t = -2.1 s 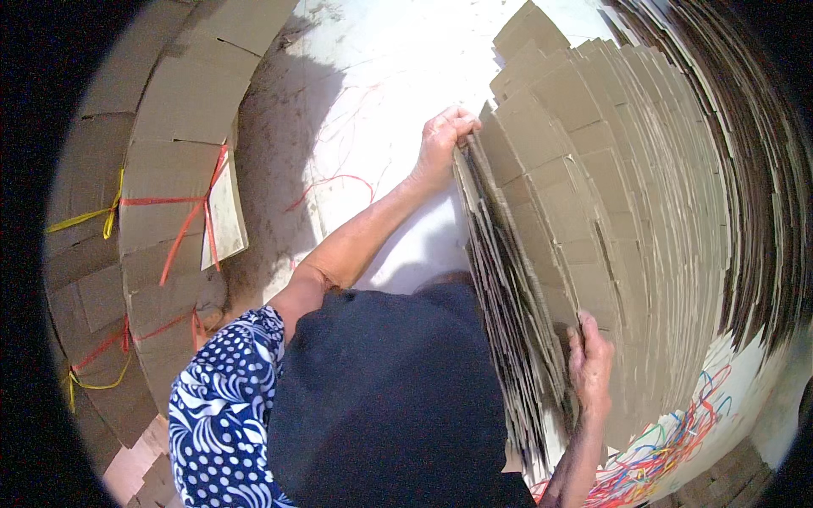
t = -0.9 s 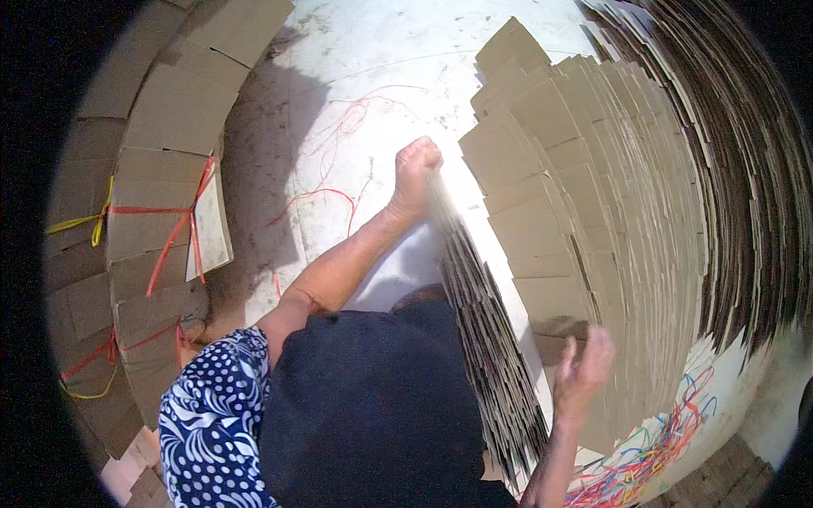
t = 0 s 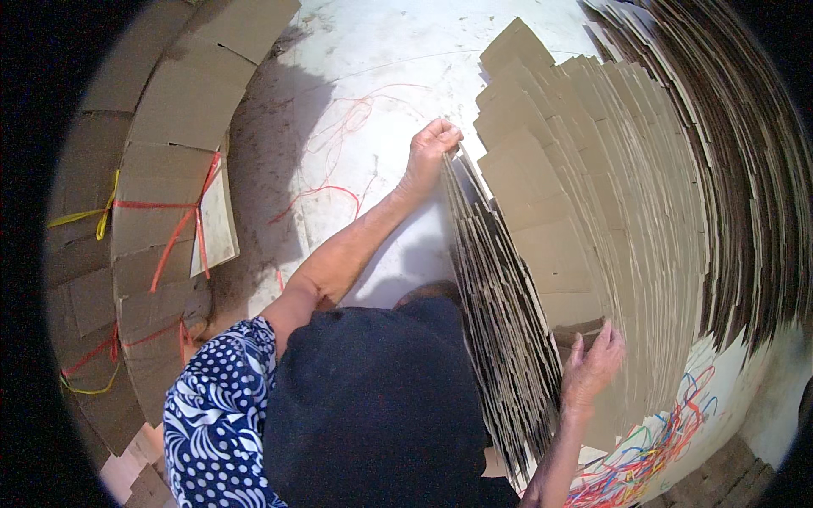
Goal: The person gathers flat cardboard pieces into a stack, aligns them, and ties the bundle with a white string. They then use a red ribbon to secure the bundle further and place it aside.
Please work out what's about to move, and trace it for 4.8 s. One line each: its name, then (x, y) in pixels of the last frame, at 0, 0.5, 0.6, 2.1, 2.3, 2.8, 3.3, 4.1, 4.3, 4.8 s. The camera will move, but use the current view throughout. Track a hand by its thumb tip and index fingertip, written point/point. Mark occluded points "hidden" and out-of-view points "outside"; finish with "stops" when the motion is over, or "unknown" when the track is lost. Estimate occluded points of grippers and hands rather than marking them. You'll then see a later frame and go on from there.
stack of flat cardboard pieces: (498, 311) (493, 307) (492, 306) (493, 311) (489, 311) (494, 318) (498, 317) (504, 271) (512, 268) (516, 261)
left hand: (454, 132)/(459, 140) (453, 138)/(458, 144) (453, 138)/(458, 145) (456, 138)/(468, 137) (445, 136)/(456, 149) (443, 150)/(443, 157) (446, 149)/(444, 159) (469, 79)/(474, 76) (484, 69)/(490, 69) (486, 61)/(499, 69)
right hand: (583, 337)/(610, 321) (563, 346)/(571, 318) (565, 345)/(570, 317) (538, 347)/(535, 322) (535, 349)/(535, 322) (579, 330)/(608, 312) (573, 327)/(583, 306) (571, 304)/(591, 279) (574, 303)/(598, 275) (575, 312)/(584, 281)

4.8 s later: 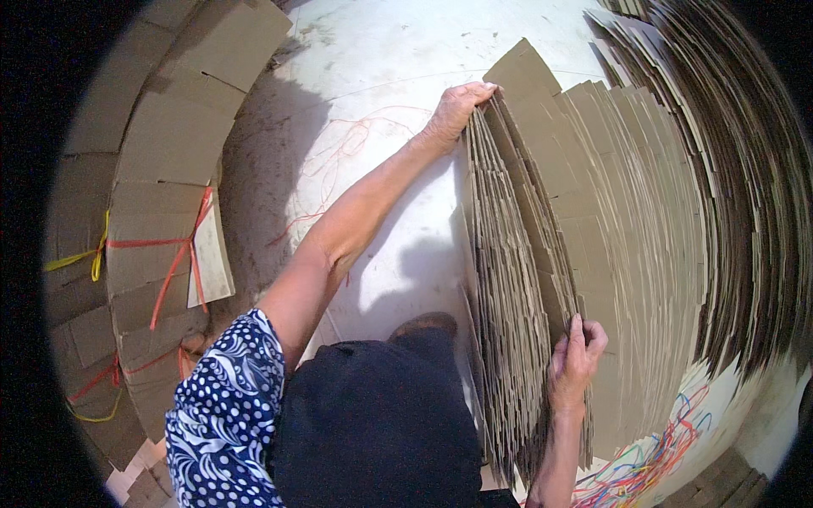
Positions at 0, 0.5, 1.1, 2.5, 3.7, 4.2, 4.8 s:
stack of flat cardboard pieces: (511, 298) (478, 322) (484, 328) (497, 307) (518, 310) (492, 319) (490, 317)
left hand: (488, 87)/(502, 94) (429, 128)/(428, 141) (426, 128)/(430, 138) (451, 123)/(453, 132) (485, 97)/(488, 109) (449, 121)/(452, 140) (442, 134)/(444, 140)
right hand: (568, 345)/(579, 317) (553, 364)/(573, 341) (573, 367)/(594, 347) (588, 333)/(596, 323) (575, 332)/(590, 302) (543, 360)/(557, 326) (567, 297)/(599, 267)

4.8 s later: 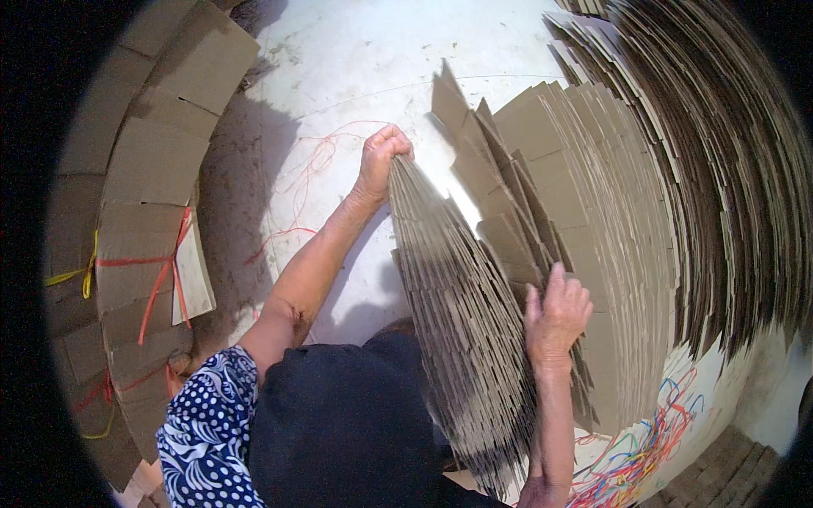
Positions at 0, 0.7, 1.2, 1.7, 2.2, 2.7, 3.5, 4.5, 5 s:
stack of flat cardboard pieces: (460, 317) (470, 320) (466, 324) (468, 318) (472, 314) (479, 328) (462, 304) stops
left hand: (404, 145)/(406, 151) (406, 143)/(407, 149) (405, 143)/(407, 149) (404, 143)/(406, 150) (410, 132)/(415, 124) (417, 127)/(421, 129) (527, 339)/(536, 316) (528, 343)/(520, 320) (524, 342)/(519, 322)
right hand: (535, 293)/(564, 261) (573, 307)/(586, 290) (571, 301)/(593, 290) (575, 297)/(594, 279) (541, 318)/(543, 287) (542, 325)/(568, 292) (509, 346)/(521, 332) (588, 294)/(605, 294) (573, 302)/(594, 277)

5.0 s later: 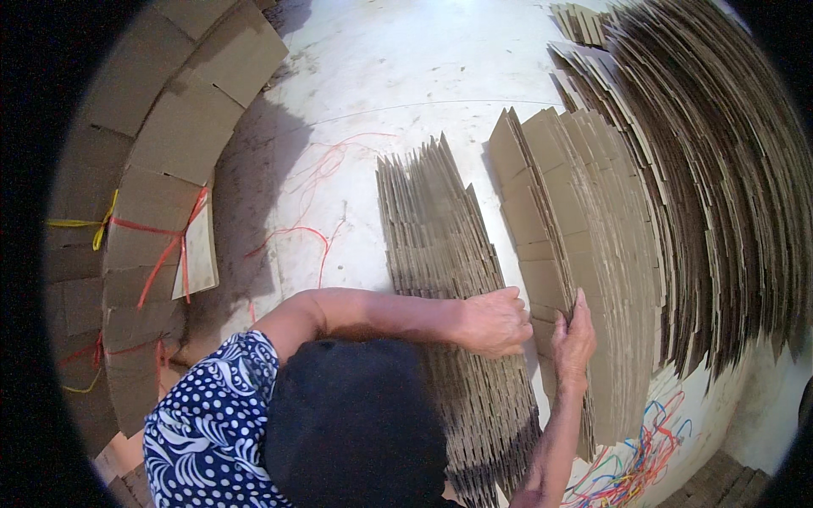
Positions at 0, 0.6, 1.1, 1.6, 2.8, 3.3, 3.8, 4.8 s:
left hand: (516, 352)/(511, 332) (517, 347)/(509, 333) (529, 339)/(546, 327) (524, 332)/(520, 316) stops
right hand: (563, 316)/(583, 292) (534, 337)/(543, 310) (528, 341)/(532, 326) (586, 322)/(612, 306) (586, 329)/(594, 325) (594, 317)/(605, 313) (590, 320)/(605, 311) (545, 338)/(551, 317)

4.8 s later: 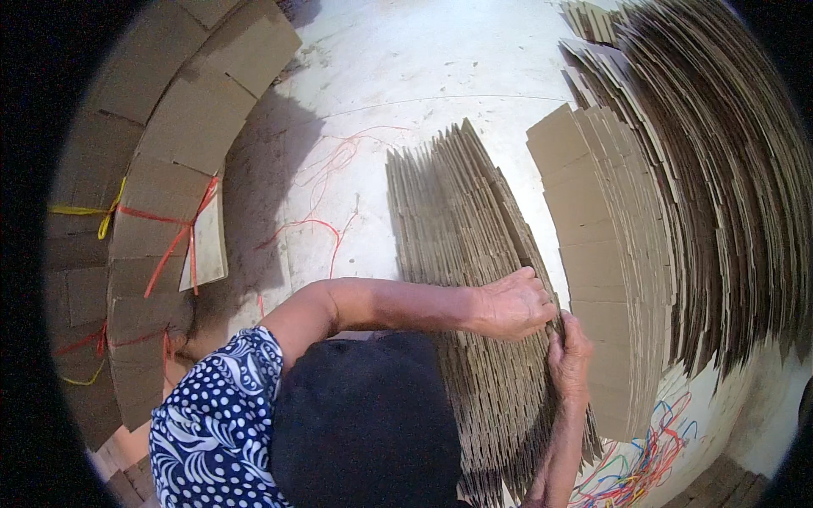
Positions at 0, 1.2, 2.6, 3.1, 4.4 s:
left hand: (537, 325)/(532, 316) (542, 317)/(533, 304) (543, 319)/(535, 305) (542, 318)/(535, 305) (544, 315)/(562, 285)
right hand: (556, 334)/(562, 313) (599, 309)/(610, 303) (574, 325)/(583, 301) (579, 322)/(589, 298) (610, 311)/(634, 301)

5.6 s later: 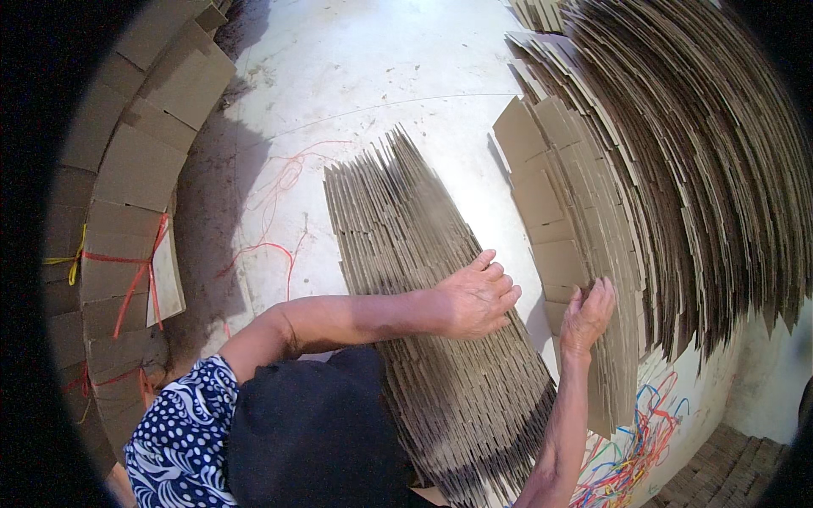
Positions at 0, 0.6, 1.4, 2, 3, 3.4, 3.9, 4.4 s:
stack of flat cardboard pieces: (432, 311) (436, 313) (436, 304) (445, 299) (446, 290) (442, 288) (435, 308) (455, 353)
left hand: (502, 320)/(515, 290) (506, 320)/(512, 295) (509, 319)/(510, 298) (519, 299)/(535, 258) (456, 81)/(460, 80) (456, 104)/(469, 128) (463, 137)/(474, 106) (432, 370)/(493, 355)
right hand: (579, 290)/(601, 278) (575, 295)/(585, 279) (527, 313)/(531, 289) (542, 324)/(556, 312) (541, 329)/(549, 320) (544, 331)/(553, 325) (549, 324)/(560, 313) (549, 316)/(549, 321)

